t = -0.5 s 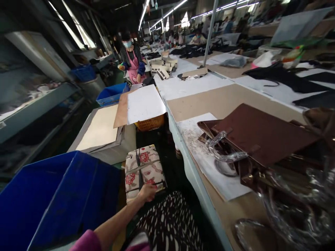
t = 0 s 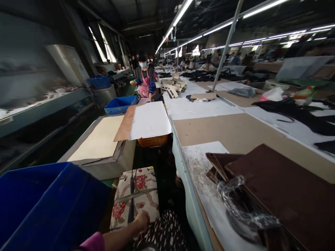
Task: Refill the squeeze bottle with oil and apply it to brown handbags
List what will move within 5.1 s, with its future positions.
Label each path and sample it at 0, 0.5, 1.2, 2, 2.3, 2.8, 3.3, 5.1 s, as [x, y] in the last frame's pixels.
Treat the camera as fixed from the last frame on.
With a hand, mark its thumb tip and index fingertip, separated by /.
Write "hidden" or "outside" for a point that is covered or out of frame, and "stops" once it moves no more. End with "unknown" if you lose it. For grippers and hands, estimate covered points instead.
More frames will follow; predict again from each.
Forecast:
stool with floral cushion: [151, 169] [164, 135] hidden hidden hidden hidden hidden hidden

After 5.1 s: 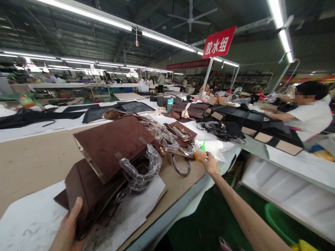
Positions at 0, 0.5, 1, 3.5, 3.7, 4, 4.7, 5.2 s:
squeeze bottle with green nozzle: hidden [200, 154] [183, 202] hidden hidden hidden hidden hidden

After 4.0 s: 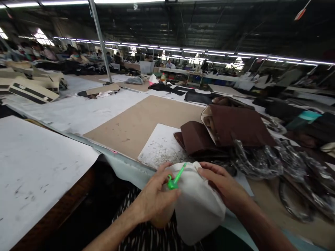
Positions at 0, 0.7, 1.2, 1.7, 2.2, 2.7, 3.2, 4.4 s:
squeeze bottle with green nozzle: [164, 205] [164, 206] [162, 207] [156, 204] [156, 206] [152, 218] [155, 179] [149, 225]
white cloth: [196, 202] [180, 186] [178, 191] [176, 216] [181, 201] [178, 200] [191, 230] [168, 228]
left hand: [176, 192]/[175, 188] [179, 192]/[174, 190] [181, 195]/[173, 191] [178, 199]/[170, 193] [178, 200]/[171, 195] [179, 217]/[172, 207] [170, 186]/[173, 186] [172, 235]/[167, 218]
right hand: [195, 168]/[193, 168] [195, 168]/[190, 159] [196, 177]/[188, 169] [193, 179]/[188, 176] [190, 179]/[184, 176] [198, 195]/[186, 193] [189, 197]/[201, 210] [213, 210]/[196, 206]

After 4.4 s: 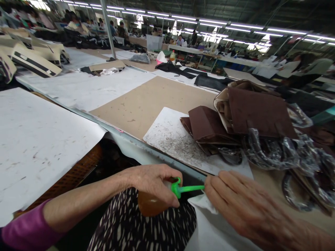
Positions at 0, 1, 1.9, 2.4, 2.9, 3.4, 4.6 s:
squeeze bottle with green nozzle: [156, 198] [167, 194] [173, 208] [178, 208] [177, 221] [182, 230] [183, 214]
white cloth: [215, 227] [208, 232] [201, 199] [202, 204] [210, 204] [209, 200] [215, 212]
left hand: [179, 210]/[174, 194] [189, 195]/[183, 190] [192, 203]/[188, 193] [196, 199]/[191, 195] [193, 209]/[192, 202] [201, 221]/[204, 217] [198, 212]/[192, 202]
right hand: [226, 194]/[206, 187] [218, 191]/[221, 206] [207, 178]/[201, 169] [207, 167]/[203, 174] [215, 177]/[212, 166] [209, 186]/[204, 185] [213, 186]/[207, 188]

